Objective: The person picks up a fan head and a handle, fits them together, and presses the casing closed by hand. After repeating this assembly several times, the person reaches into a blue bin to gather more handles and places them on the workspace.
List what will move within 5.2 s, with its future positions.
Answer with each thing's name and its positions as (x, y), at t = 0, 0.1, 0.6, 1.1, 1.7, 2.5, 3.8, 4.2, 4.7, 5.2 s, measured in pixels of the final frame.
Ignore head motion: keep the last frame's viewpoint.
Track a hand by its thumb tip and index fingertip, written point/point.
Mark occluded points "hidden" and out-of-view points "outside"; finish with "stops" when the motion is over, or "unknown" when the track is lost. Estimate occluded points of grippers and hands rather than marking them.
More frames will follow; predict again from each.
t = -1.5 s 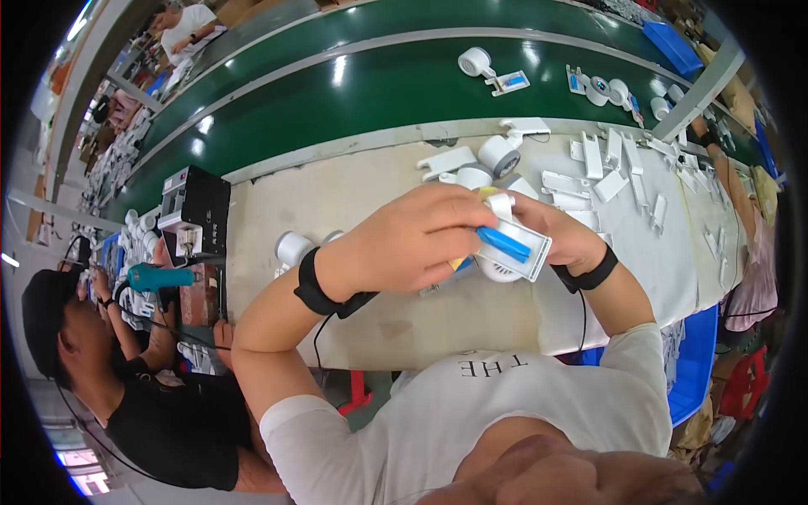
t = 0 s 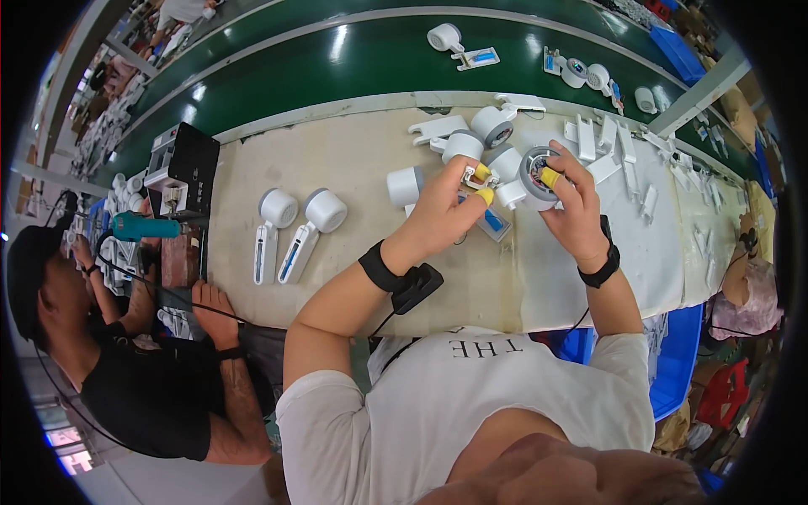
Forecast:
white handheld fan with blue battery: (520, 187) (520, 188) (524, 186) (506, 199) (456, 143) (437, 149) (406, 136) (367, 150) (265, 155) (263, 168)
white handheld fan with blue battery: (453, 44) (453, 44) (453, 44) (453, 44) (453, 44) (453, 44) (453, 44) (453, 44) (453, 44) (352, 60)
white plastic handle cover: hidden hidden hidden hidden (657, 212) (486, 170) (469, 170) (445, 205) hidden hidden
left hand: (482, 198)/(484, 178) (482, 199)/(480, 177) (490, 213)/(483, 189) (483, 228)/(480, 221) (461, 157)/(474, 148) (448, 161)/(453, 139) (433, 151)/(435, 127) (392, 172)/(403, 127) (259, 168)/(256, 163) (329, 95)/(357, 104)
right hand: (533, 192)/(546, 176) (534, 192)/(543, 176) (535, 215)/(525, 155) (510, 209)/(498, 171) (658, 217)/(655, 202) (490, 193)/(501, 144) (489, 183)/(509, 141) (459, 239)/(484, 207) (395, 77)/(393, 68) (365, 80)/(380, 91)

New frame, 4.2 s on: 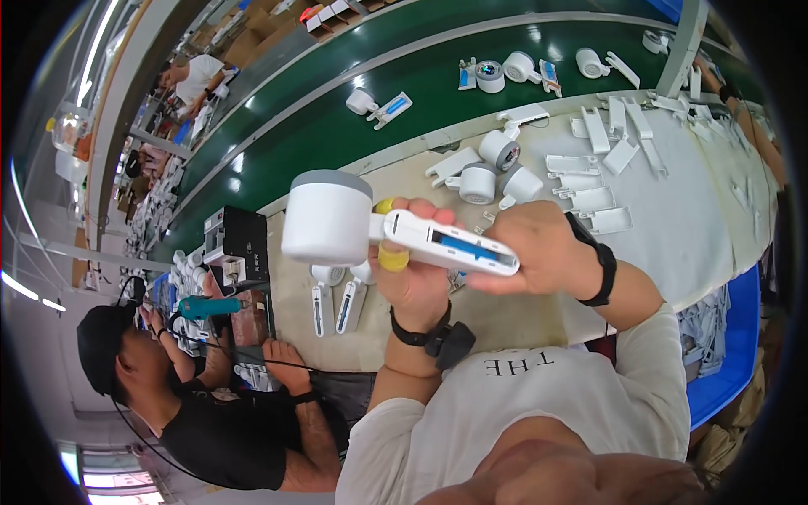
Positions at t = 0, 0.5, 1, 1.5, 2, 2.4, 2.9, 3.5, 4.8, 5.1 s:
white handheld fan with blue battery: (366, 227) (308, 220) (308, 233) stops
white handheld fan with blue battery: (371, 106) (371, 106) (374, 129) (484, 206) (526, 212) (512, 215) (519, 220) (470, 189) (464, 220) (454, 216)
white plastic handle cover: (609, 221) hidden hidden hidden hidden hidden hidden (604, 228) (527, 244) (509, 222)
left hand: (391, 241)/(396, 196) (306, 232)/(303, 227) (348, 159)/(376, 159) (442, 184)/(468, 183) (491, 228)/(496, 213) (494, 237)/(483, 215) (515, 254)/(504, 227) (476, 207)/(490, 193) (491, 233)/(482, 202) (479, 219)/(473, 193)
right hand: (473, 279)/(493, 244) (405, 124)/(401, 115) (376, 138)/(393, 143) (518, 226)/(523, 169) (548, 198)/(545, 187) (548, 201)/(530, 188) (535, 226)/(505, 186) (616, 237)/(612, 212) (519, 267)/(513, 216) (519, 238)/(513, 190)

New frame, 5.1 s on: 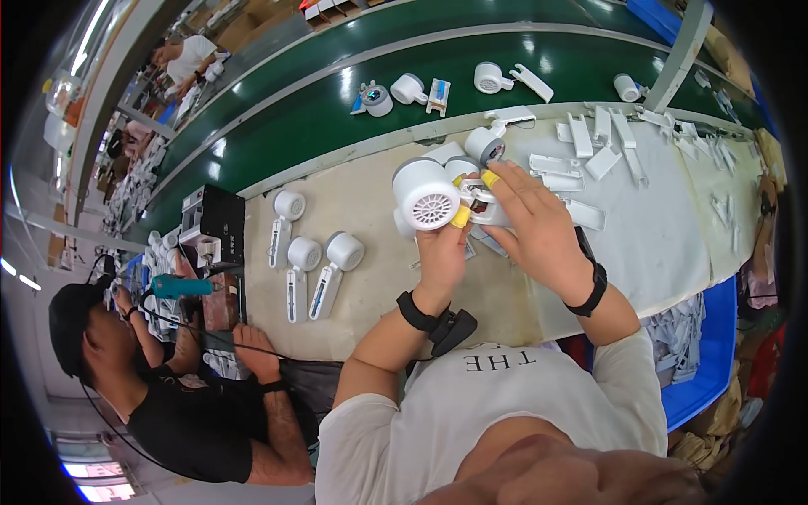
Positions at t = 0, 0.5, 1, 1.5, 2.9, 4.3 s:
white handheld fan with blue battery: (437, 197) (412, 203) (395, 182) (255, 235) (231, 286) (231, 286)
white handheld fan with lit display: (374, 100) (374, 100) (374, 100) (374, 100) (533, 204) (551, 206)
white fan head with open battery handle: (415, 91) (415, 91) (415, 91) (377, 102) (513, 116) (513, 116)
white plastic handle cover: (490, 208) (473, 218) (467, 227) hidden hidden hidden
left hand: (459, 207)/(453, 183) (438, 207)/(434, 181) (443, 199)/(440, 178) (268, 254)/(262, 252) (466, 162)/(486, 162) (499, 224)/(490, 201)
right hand: (497, 228)/(494, 179) (494, 243)/(489, 203) (476, 265)/(485, 242) (375, 114)/(368, 89) (548, 240)/(531, 180) (553, 216)/(551, 170)

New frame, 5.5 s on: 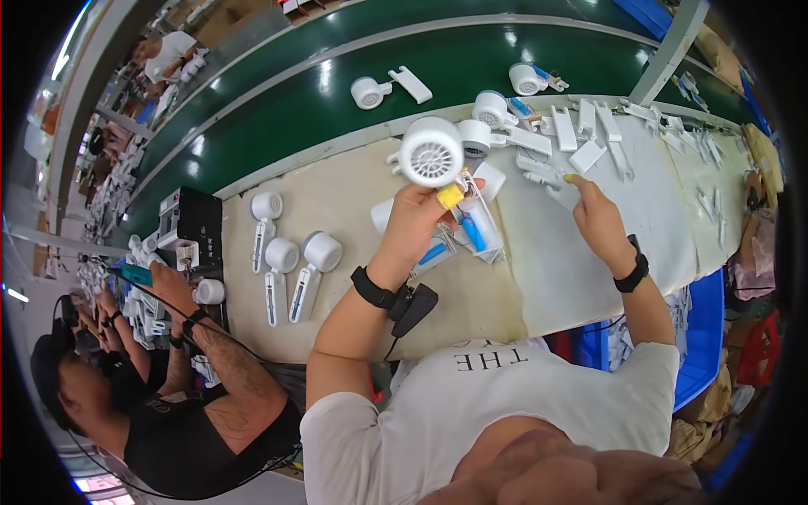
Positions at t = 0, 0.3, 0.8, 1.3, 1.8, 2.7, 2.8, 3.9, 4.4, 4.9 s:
white handheld fan with lit display: (442, 170) (427, 179) (428, 195) (427, 202) (416, 193) (383, 186) (386, 183) (258, 227) stops
white handheld fan with blue battery: (376, 91) (376, 91) (376, 91) (376, 91) (376, 91) (376, 91) (376, 91) (335, 139) (466, 219) (493, 209)
white plastic handle cover: (564, 193) (493, 233) (487, 234) (479, 241) (473, 210) (447, 229) (436, 228) hidden hidden hidden
left hand: (455, 186)/(466, 174) (455, 193)/(452, 165) (461, 211)/(458, 177) (457, 219)/(448, 183) (441, 200)/(435, 171) (421, 209)/(417, 171) (410, 209)/(404, 175) (348, 140)/(369, 132) (433, 180)/(460, 176) (468, 222)/(463, 201)
right hand: (570, 216)/(572, 187) (488, 251)/(496, 205) (482, 255)/(483, 206) (475, 260)/(474, 215) (479, 229)/(473, 181) (462, 251)/(473, 233) (450, 252)/(457, 235) (390, 172)/(376, 153) (496, 244)/(490, 173) (516, 194)/(523, 180)

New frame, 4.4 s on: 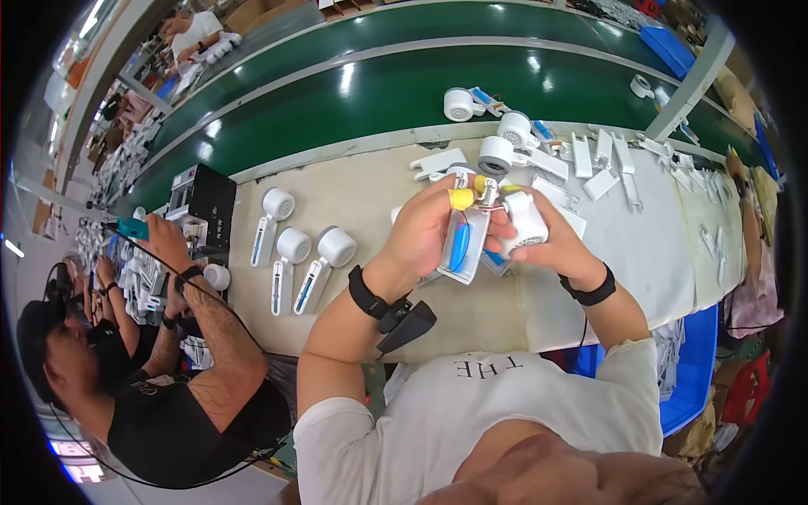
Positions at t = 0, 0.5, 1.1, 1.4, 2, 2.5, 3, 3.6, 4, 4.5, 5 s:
white handheld fan with blue battery: (499, 225) (533, 215) (512, 222) (498, 213) (440, 180) (444, 184) (444, 196) (446, 202) (456, 215) (441, 203) (437, 192)
white plastic handle cover: hidden hidden hidden hidden (560, 216) (592, 207) (490, 267) (495, 267) (512, 237) (501, 265) (515, 230)
left hand: (464, 187)/(489, 187) (489, 233)/(487, 212) (493, 255)/(487, 233) (491, 234)/(497, 232) (457, 195)/(465, 176) (461, 200)/(467, 179) (473, 211)/(474, 184) (475, 221)/(472, 194) (473, 225)/(470, 199) (468, 218)/(463, 189) (461, 206)/(464, 185)
right hand: (513, 257)/(514, 189) (536, 212)/(546, 198) (533, 230)/(511, 186) (545, 209)/(539, 190) (569, 234)/(571, 204) (572, 225)/(573, 203) (511, 253)/(502, 234) (502, 252)/(498, 232) (498, 256)/(492, 229) (504, 256)/(499, 235) (514, 252)/(510, 214)

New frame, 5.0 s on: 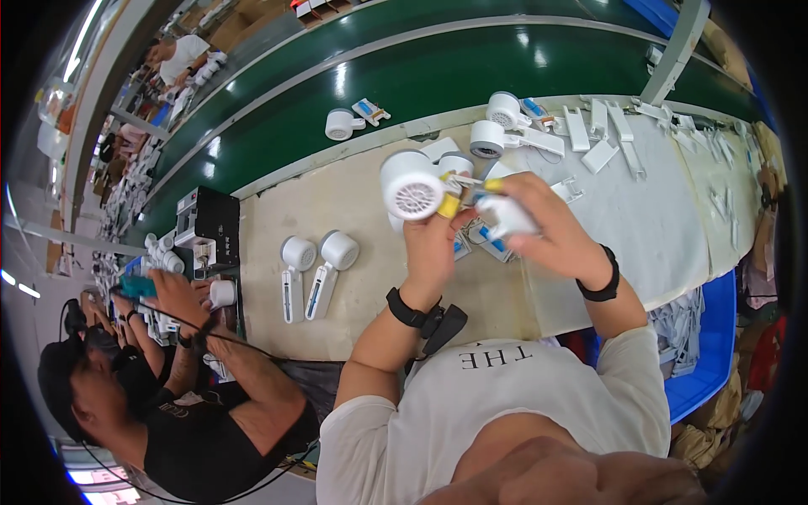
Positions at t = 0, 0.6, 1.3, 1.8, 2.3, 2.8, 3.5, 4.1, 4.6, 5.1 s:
white handheld fan with blue battery: (424, 188) (422, 193) (422, 198) (414, 183) (297, 169) (270, 230) (266, 243) stops
white handheld fan with blue battery: (348, 121) (348, 121) (348, 121) (348, 121) (348, 121) (304, 136) (397, 143) (533, 253) (541, 258) (541, 239)
white plastic handle cover: (508, 217) (492, 225) (472, 193) (483, 205) hidden hidden hidden hidden hidden hidden
left hand: (452, 199)/(453, 177) (443, 201)/(446, 179) (455, 210)/(443, 186) (447, 190)/(439, 163) (325, 190)/(316, 176) (270, 245)/(256, 238) (428, 166)/(410, 117) (494, 188)/(527, 182) (499, 205)/(532, 210) (527, 221)/(550, 219)
right hand: (509, 239)/(500, 201) (494, 241)/(480, 207) (469, 201)/(462, 174) (497, 216)/(493, 216) (429, 218)/(446, 205) (316, 145)/(313, 141) (431, 135)/(428, 142) (540, 265)/(563, 196) (588, 217)/(543, 231) (555, 264)/(568, 209)

